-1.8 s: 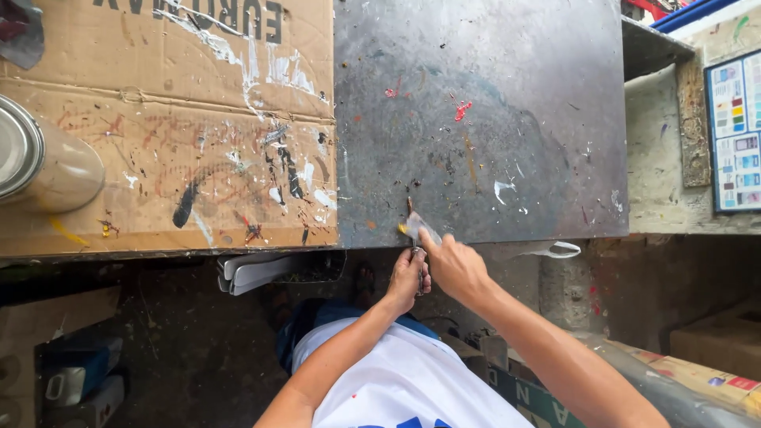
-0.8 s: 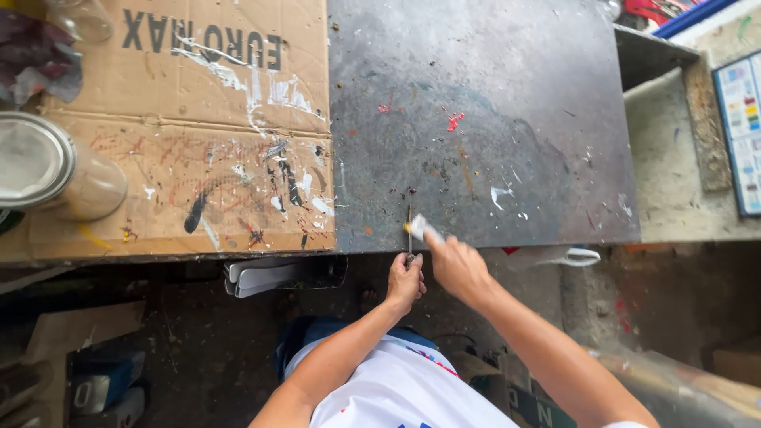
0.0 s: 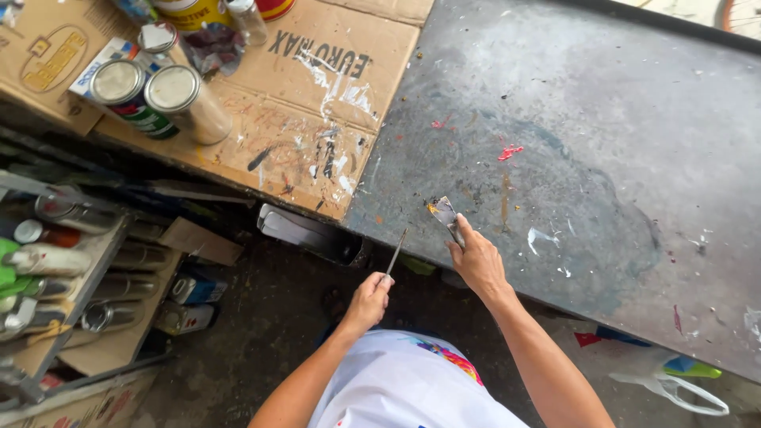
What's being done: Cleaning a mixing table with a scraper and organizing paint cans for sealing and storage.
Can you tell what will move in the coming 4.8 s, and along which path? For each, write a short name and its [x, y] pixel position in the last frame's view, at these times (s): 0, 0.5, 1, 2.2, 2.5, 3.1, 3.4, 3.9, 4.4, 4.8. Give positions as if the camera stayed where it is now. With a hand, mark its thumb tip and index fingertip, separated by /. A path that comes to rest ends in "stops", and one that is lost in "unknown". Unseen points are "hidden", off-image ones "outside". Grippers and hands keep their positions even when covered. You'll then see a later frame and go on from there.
metal scraper with tubular handle: [466, 245] [454, 245] [461, 256] [438, 272] [439, 271] [459, 277] [466, 279] [464, 277] [446, 282] [436, 297]
flathead screwdriver: [390, 269] [392, 255] [393, 250] [398, 249] [397, 249] [395, 245] [398, 241] [406, 250] [403, 252] [404, 241]
left hand: [389, 279]/[394, 284] [385, 266]/[388, 262] [389, 259]/[390, 251] [397, 260]/[391, 252] [396, 258]/[391, 252] [393, 258]/[390, 253] [396, 252]/[396, 245] [403, 259]/[405, 250] [401, 261]/[400, 258] [399, 251]/[398, 247]
right hand: [449, 245]/[456, 217] [441, 243]/[447, 218] [443, 249]/[438, 228] [425, 259]/[433, 237] [427, 259]/[434, 236] [446, 266]/[449, 241] [462, 256]/[452, 244] [456, 250]/[445, 244] [439, 255]/[431, 248] [430, 265]/[422, 258]

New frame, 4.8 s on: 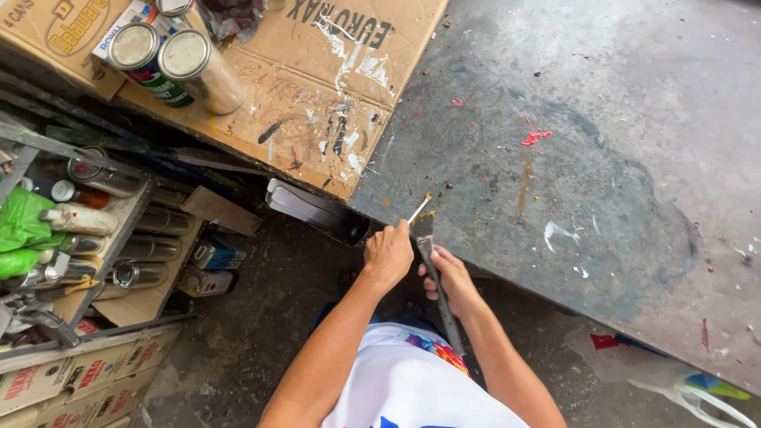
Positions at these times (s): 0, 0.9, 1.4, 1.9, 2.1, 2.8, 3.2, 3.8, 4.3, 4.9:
metal scraper with tubular handle: [438, 283] [445, 274] [444, 276] [447, 277] [458, 269] [452, 258] [452, 255] [449, 258] [480, 267] [498, 228]
flathead screwdriver: [408, 224] [423, 230] [404, 235] [414, 223] [398, 217] [405, 228] [410, 229] [407, 212] [381, 204] [395, 198]
left hand: [401, 233]/[402, 229] [413, 247]/[416, 230] [397, 244]/[398, 238] [403, 237]/[408, 225] [392, 230]/[395, 220] [395, 241]/[402, 230] [397, 245]/[406, 231] [391, 224]/[403, 212] [372, 213]/[381, 205] [385, 212]/[392, 201]
right hand: [433, 250]/[427, 242] [442, 244]/[434, 236] [441, 246]/[434, 237] [441, 245]/[437, 236] [449, 247]/[452, 234] [441, 254]/[448, 233] [441, 254]/[447, 233] [440, 255]/[447, 235] [466, 266]/[479, 252] [475, 221]/[476, 210]

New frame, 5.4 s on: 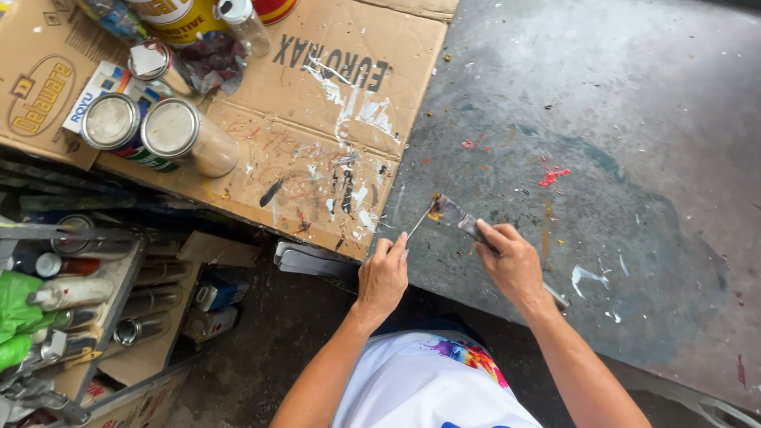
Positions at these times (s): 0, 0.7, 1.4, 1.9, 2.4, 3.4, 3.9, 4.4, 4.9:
metal scraper with tubular handle: [495, 247] [195, 25] outside outside outside outside outside outside outside
flathead screwdriver: [408, 235] [91, 67] outside outside outside outside outside outside outside
left hand: [405, 253]/[406, 234] [93, 99]/[81, 54] outside outside outside outside outside outside outside
right hand: [479, 245]/[478, 223] [171, 31]/outside outside outside outside outside [37, 1]/[50, 8] outside [19, 12]/[38, 9]

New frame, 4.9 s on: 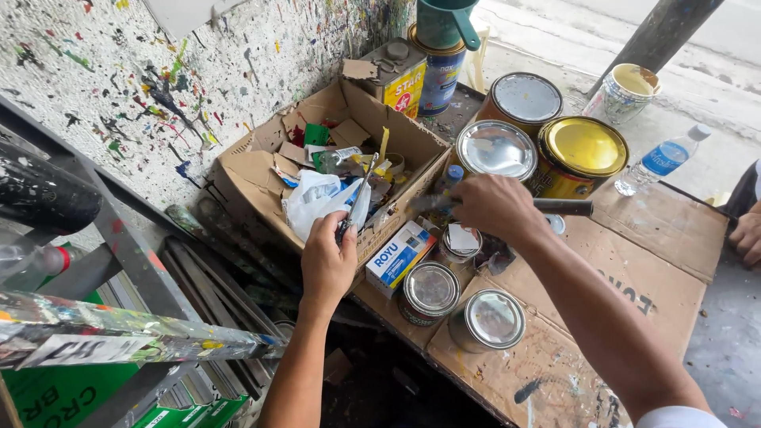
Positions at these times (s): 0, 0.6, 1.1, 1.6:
metal scraper with tubular handle: [502, 204] [461, 172] [466, 195] hidden
flathead screwdriver: [353, 207] [349, 201] [366, 188] [397, 276]
left hand: [352, 225]/[345, 213] [354, 221]/[344, 209] [367, 212]/[352, 190] [403, 308]/[409, 316]
right hand: [459, 213]/[459, 209] [425, 185]/[430, 188] [444, 193]/[455, 210] [598, 427]/[591, 396]

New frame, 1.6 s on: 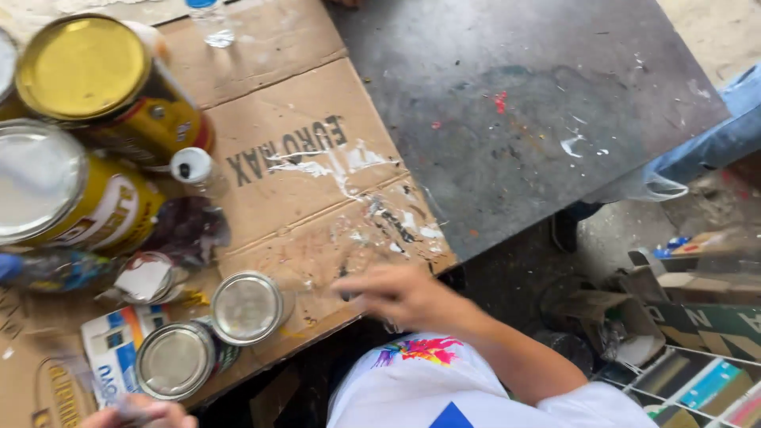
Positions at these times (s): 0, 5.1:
flathead screwdriver: [119, 407] outside
left hand: [171, 408]/[188, 400] outside
right hand: [360, 301]/[336, 286] outside

